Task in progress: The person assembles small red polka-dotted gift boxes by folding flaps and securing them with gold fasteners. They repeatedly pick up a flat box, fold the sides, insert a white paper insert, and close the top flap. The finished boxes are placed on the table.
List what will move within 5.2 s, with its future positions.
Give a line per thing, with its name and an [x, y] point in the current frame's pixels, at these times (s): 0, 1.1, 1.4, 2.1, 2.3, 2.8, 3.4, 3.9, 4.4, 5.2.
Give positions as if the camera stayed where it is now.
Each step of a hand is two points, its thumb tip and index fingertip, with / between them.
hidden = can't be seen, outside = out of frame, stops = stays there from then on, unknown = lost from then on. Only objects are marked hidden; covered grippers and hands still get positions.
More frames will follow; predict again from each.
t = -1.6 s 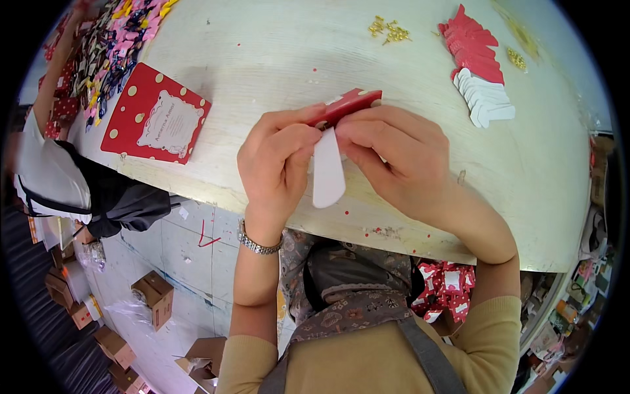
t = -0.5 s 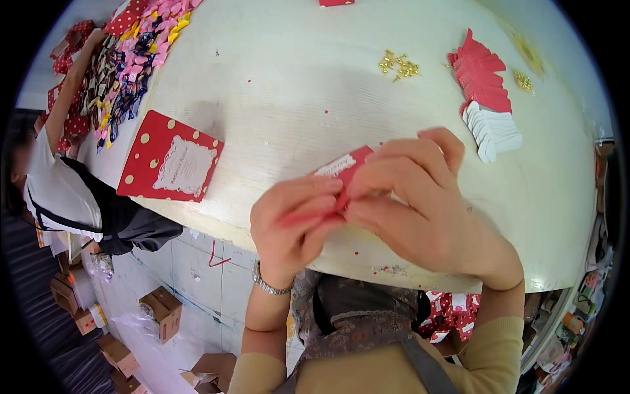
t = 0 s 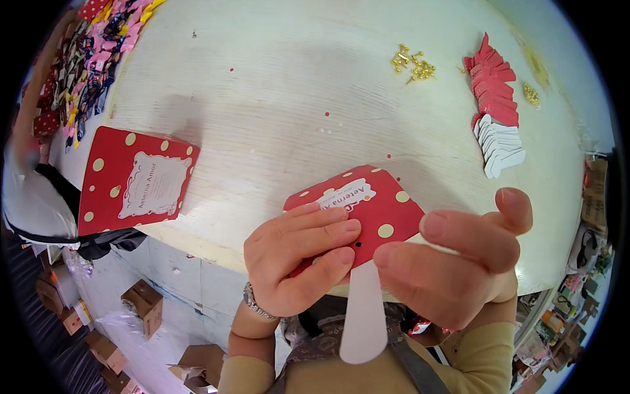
red polka-dot gift box: [354, 212] [352, 210] [355, 210] [346, 208] [344, 217] [345, 219] [348, 202] [348, 200] [345, 202] [340, 240]
red and white paper strip: [364, 310] [422, 306] [423, 305] [410, 258] [387, 260] [327, 225] [319, 235] [342, 260] [332, 270] [324, 238]
left hand: [355, 256]/[352, 252] [362, 260]/[344, 246] [366, 266]/[346, 245] [362, 244]/[349, 239] [336, 244]/[332, 252] [298, 227]/[315, 215] [315, 239]/[303, 216] [326, 254]/[331, 258] [334, 245]/[331, 245] [332, 239]/[320, 229]
right hand: [381, 248]/[379, 267] [395, 261]/[391, 261] [401, 246]/[393, 265] [371, 247]/[375, 226] [360, 235]/[374, 219] [353, 243]/[373, 231] [345, 251]/[370, 237] [352, 253]/[380, 237] [352, 257]/[359, 237] [353, 249]/[370, 240]

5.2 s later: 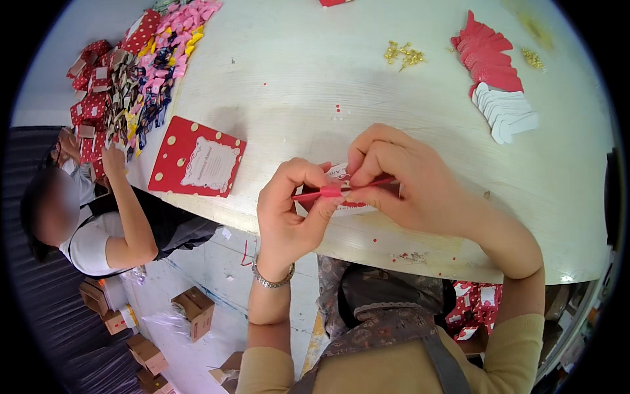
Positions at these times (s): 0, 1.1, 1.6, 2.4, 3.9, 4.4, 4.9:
red polka-dot gift box: [198, 159] [359, 165] [365, 177] [369, 181] [354, 150] [358, 163] [359, 165]
red and white paper strip: hidden hidden hidden hidden [514, 123] [325, 115] [328, 148]
left hand: [342, 194]/[327, 181] [342, 211]/[277, 167] [324, 182]/[318, 167] [335, 149]/[332, 130] [339, 148]/[332, 135] [346, 153]/[338, 141] [343, 164]/[331, 162]
right hand: [357, 199]/[366, 186] [404, 209]/[424, 175] [384, 187]/[408, 166] [392, 143]/[380, 130] [504, 129]/[512, 130] [387, 160]/[387, 156] [417, 102]/[417, 103]

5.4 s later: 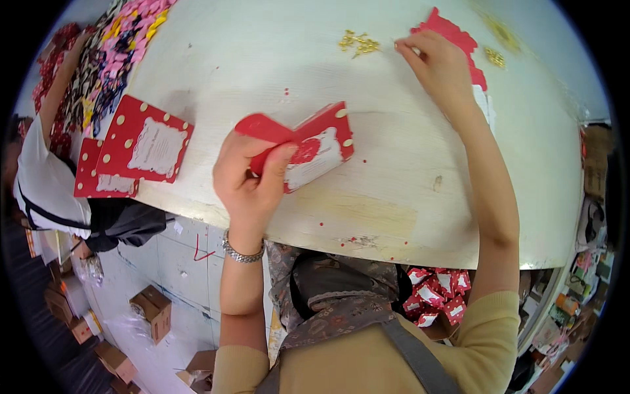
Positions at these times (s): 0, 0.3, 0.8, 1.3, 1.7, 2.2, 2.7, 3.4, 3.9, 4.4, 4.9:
red polka-dot gift box: [310, 148] [302, 141] [317, 132] [295, 142] [288, 140] [293, 130] [293, 141] [292, 144] [289, 145] [299, 171] [407, 294]
red and white paper strip: [270, 131] [276, 143] [299, 178] [260, 140] [275, 144] [271, 155] [278, 184] [285, 179] [284, 179] [288, 180] [413, 267]
gold fastener: [397, 42] [306, 160] [303, 155] [299, 149] [294, 154] [291, 146] [290, 159] [294, 150] [293, 157] [301, 182] hidden
left hand: [290, 142]/[281, 142] [296, 146]/[286, 136] [295, 156]/[296, 147] [278, 150]/[274, 148] [251, 145]/[266, 105] [267, 156]/[276, 130] [290, 175]/[263, 155] [283, 169]/[285, 165] [287, 169]/[286, 159] [297, 174]/[282, 160] [229, 201]/[160, 158]
right hand: [400, 57]/[397, 53] [330, 163]/[326, 158] [326, 169]/[327, 159] [312, 156]/[319, 137] [312, 158]/[318, 147] [313, 161]/[314, 154] [312, 174]/[315, 160] [316, 167]/[318, 150] [319, 169]/[319, 161] [310, 176]/[313, 165] [410, 264]/[397, 243]

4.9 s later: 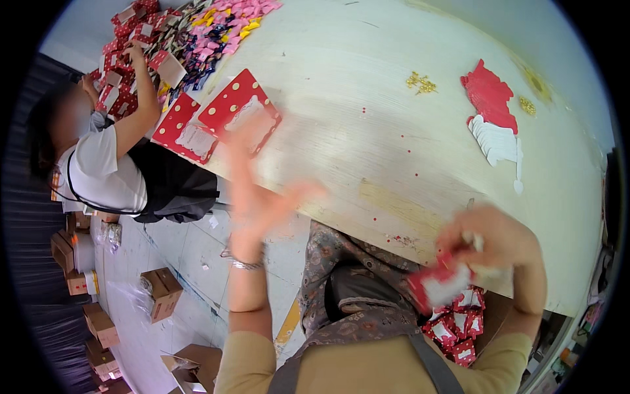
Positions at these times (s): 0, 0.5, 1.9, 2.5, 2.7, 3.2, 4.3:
red polka-dot gift box: [241, 113] [306, 124] [378, 149] [381, 153] [380, 157] [384, 159] [385, 172]
left hand: [316, 173]/[282, 117] [313, 92]/[278, 67] [345, 146]/[335, 125] [358, 122]/[356, 126] [360, 126]/[360, 114] [360, 129]/[355, 109] [369, 135]/[369, 128]
right hand: [445, 257]/[437, 236] [328, 211]/[360, 123] [399, 170]/[418, 136] [405, 131]/[407, 137] [402, 134]/[405, 138] [409, 121]/[408, 113] [411, 145]/[402, 149]

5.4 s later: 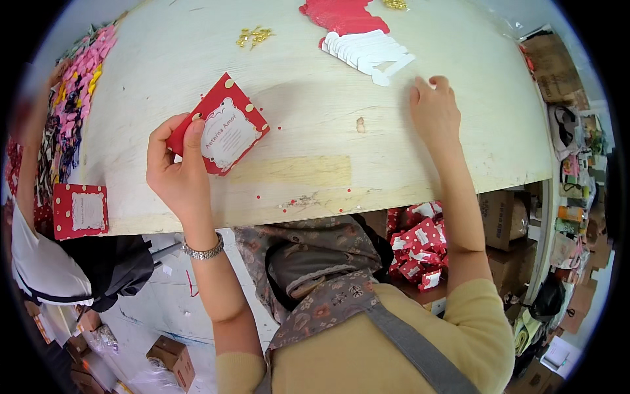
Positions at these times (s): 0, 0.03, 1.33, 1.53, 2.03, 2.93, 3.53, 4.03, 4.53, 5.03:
red polka-dot gift box: [220, 126] [222, 125] [229, 129] [231, 133] [226, 125] [247, 113] [249, 122] [220, 152] [199, 153] [217, 143]
red and white paper strip: [402, 65] [399, 65] [177, 121] [178, 127] [176, 119] [196, 130] [167, 118] [159, 125] [187, 112] [187, 106]
gold fastener: hidden hidden hidden [272, 34] [217, 125] [219, 128] [220, 130] [211, 134] [205, 137] [206, 130]
left hand: [197, 121]/[184, 116] [198, 120]/[186, 116] [206, 135]/[191, 128] [212, 134]/[191, 130] [207, 125]/[196, 121] [215, 125]/[208, 116] [223, 134]/[208, 132] [175, 139]/[148, 130] [178, 129]/[181, 111] [186, 127]/[186, 120]
right hand: [408, 87]/[415, 87] [402, 83]/[409, 83] [274, 38]/[278, 43] [280, 32]/[284, 31] [236, 127]/[227, 121] [240, 126]/[227, 114] [244, 123]/[227, 114] [225, 133]/[221, 116] [215, 140]/[218, 124] [218, 130]/[232, 115]

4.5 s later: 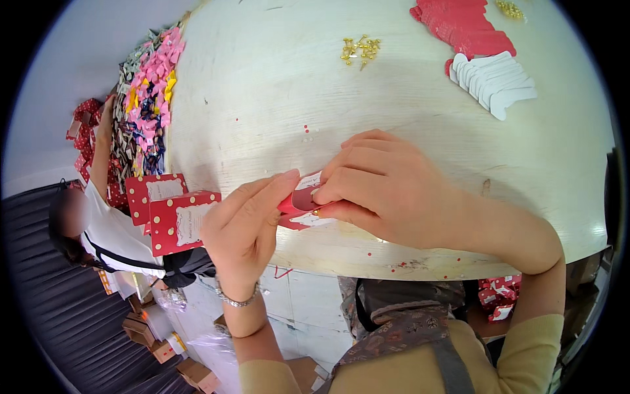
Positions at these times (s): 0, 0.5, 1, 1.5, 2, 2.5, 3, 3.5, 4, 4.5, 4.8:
red polka-dot gift box: [307, 202] [327, 192] [318, 191] [330, 200] [350, 194] [343, 214] [355, 238] [481, 355] hidden hidden hidden
red polka-dot gift box: [184, 223] [184, 223] [184, 223] [184, 223] [184, 223] [184, 223] [184, 223] [182, 232] [257, 178] [296, 188] [313, 186]
red and white paper strip: [295, 202] [297, 202] [305, 234] [321, 241] [321, 238] [321, 218] [343, 228] hidden hidden hidden hidden
gold fastener: [316, 211] [318, 208] hidden hidden hidden [335, 219] [348, 235] hidden hidden hidden hidden
left hand: [283, 191]/[284, 174] [293, 196]/[292, 183] [313, 219]/[308, 209] [328, 225]/[319, 221] [331, 221]/[320, 220] [330, 218]/[302, 210] [339, 235]/[334, 233] [190, 232]/[173, 239] [265, 194]/[195, 202] [260, 208]/[250, 175] [260, 187]/[279, 171]
right hand: [327, 212]/[332, 198] [332, 206]/[349, 194] [333, 212]/[340, 205] [343, 219]/[325, 207] [346, 224]/[340, 214] [344, 222]/[348, 211] [356, 229]/[360, 218] [471, 319]/[462, 296] [321, 188]/[333, 157] [335, 181]/[344, 155] [323, 151]/[333, 138]

